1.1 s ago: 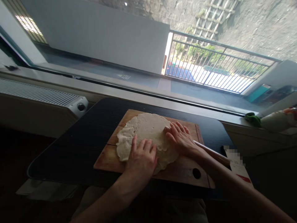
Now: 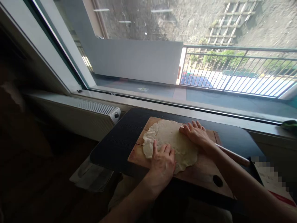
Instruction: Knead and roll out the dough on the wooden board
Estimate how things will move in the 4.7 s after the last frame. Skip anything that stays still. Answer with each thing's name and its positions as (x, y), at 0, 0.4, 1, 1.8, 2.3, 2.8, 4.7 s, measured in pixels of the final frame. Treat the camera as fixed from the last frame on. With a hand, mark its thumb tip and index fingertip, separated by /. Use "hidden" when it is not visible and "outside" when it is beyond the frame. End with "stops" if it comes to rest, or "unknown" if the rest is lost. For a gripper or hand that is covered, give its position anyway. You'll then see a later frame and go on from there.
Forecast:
flattened sheet of dough: (170, 142) (172, 146) (166, 142) (167, 141) (167, 141) (167, 140) (163, 134)
wooden rolling pin: (213, 146) (211, 147) (207, 149) (204, 142) (203, 143) (202, 139) (219, 152)
left hand: (177, 160)/(176, 152) (175, 160)/(174, 154) (174, 158)/(175, 151) (174, 157)/(175, 151) (174, 158)/(176, 151) (174, 158)/(176, 152) (163, 114)/(157, 116)

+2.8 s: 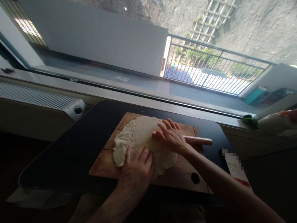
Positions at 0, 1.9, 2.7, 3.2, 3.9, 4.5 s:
flattened sheet of dough: (145, 142) (141, 133) (141, 138) (142, 137) (140, 146) (142, 147)
wooden rolling pin: (182, 139) (198, 151) (192, 148) (192, 146) (192, 161) (190, 145)
left hand: (152, 163)/(155, 155) (141, 110)/(135, 113) (142, 164)/(148, 158) (145, 154)/(148, 155) (149, 164)/(153, 164) (149, 165)/(154, 162)
right hand: (157, 130)/(158, 123) (185, 146)/(185, 146) (185, 146)/(185, 146) (186, 145)/(184, 146) (161, 136)/(163, 129) (169, 125)/(172, 119)

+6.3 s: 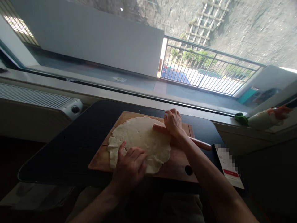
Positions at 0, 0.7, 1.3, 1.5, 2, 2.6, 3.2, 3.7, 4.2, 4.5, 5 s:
wooden rolling pin: (181, 137) (180, 146) (180, 161) (181, 160) (169, 134) (172, 129) (171, 135) (170, 137) (171, 132) (172, 138) (171, 133)
right hand: (166, 113)/(166, 111) (153, 118)/(150, 113) (155, 140)/(159, 147) (156, 136)/(160, 142) (138, 119)/(141, 118) (140, 114)/(144, 108) (137, 119)/(141, 112) (137, 125)/(140, 116) (139, 120)/(142, 112) (137, 122)/(141, 114) (138, 119)/(143, 111)

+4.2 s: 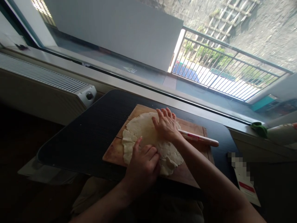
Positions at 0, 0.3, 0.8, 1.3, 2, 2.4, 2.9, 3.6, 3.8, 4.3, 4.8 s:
flattened sheet of dough: (151, 141) (151, 142) (151, 141) (153, 141) (151, 141) (155, 145) (153, 143) (155, 128) (153, 130) (147, 131) (145, 130)
wooden rolling pin: (187, 135) (188, 142) (187, 135) (188, 132) (187, 137) (190, 128) (204, 137) (203, 136) (199, 140) (196, 155) (193, 159)
left hand: (159, 161)/(161, 160) (159, 161)/(162, 160) (159, 161)/(162, 160) (159, 161)/(163, 159) (160, 162)/(162, 161) (155, 119)/(155, 117) (167, 121)/(162, 118) (163, 156)/(162, 150) (165, 155)/(165, 155) (162, 161)/(169, 158) (161, 161)/(165, 158)
right hand: (154, 117)/(157, 109) (153, 119)/(157, 111) (154, 116)/(158, 108) (159, 111)/(163, 105) (155, 117)/(159, 108) (180, 124)/(178, 120) (201, 135)/(198, 128) (199, 135)/(198, 130) (197, 141)/(194, 136) (176, 136)/(176, 129) (173, 136)/(173, 127)

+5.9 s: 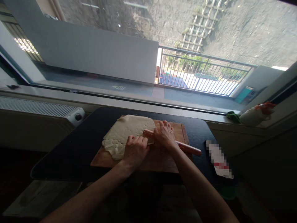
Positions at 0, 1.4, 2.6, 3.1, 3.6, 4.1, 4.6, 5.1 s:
wooden rolling pin: (172, 142) (172, 143) (172, 139) (171, 140) (160, 129) (159, 130) (161, 126) (160, 128)
left hand: (148, 145)/(147, 146) (142, 153)/(145, 152) (134, 157)/(139, 156) stops
right hand: (156, 128)/(159, 122) (156, 128)/(158, 124) (159, 124)/(162, 119) (157, 127)/(160, 133) (134, 116)/(137, 113) (131, 122)/(134, 117) (135, 117)/(140, 112) (133, 119)/(137, 113)

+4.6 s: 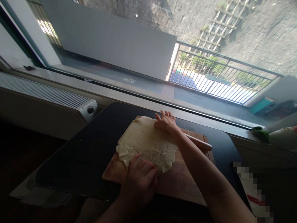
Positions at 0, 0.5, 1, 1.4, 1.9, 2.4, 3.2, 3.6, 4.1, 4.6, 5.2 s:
flattened sheet of dough: (148, 144) (148, 144) (146, 145) (144, 145) (148, 148) (149, 147) hidden hidden (153, 158) (148, 153) (143, 150)
wooden rolling pin: (183, 136) (183, 138) (181, 142) (181, 143) (182, 139) (183, 137) (192, 148) (195, 148) (195, 154) (197, 156) (194, 158)
left hand: (156, 174)/(162, 172) (156, 174)/(162, 173) (155, 174)/(161, 174) (156, 174)/(161, 173) (135, 124)/(135, 120) (138, 127)/(131, 129) unknown
right hand: (155, 120)/(159, 114) (153, 122)/(156, 115) (150, 125)/(153, 118) (150, 125)/(153, 117) (154, 120)/(157, 112) (186, 141)/(184, 139) (190, 148)/(189, 148) (193, 151)/(191, 150) (199, 161)/(197, 155) (183, 144)/(182, 139) (169, 139)/(172, 131)

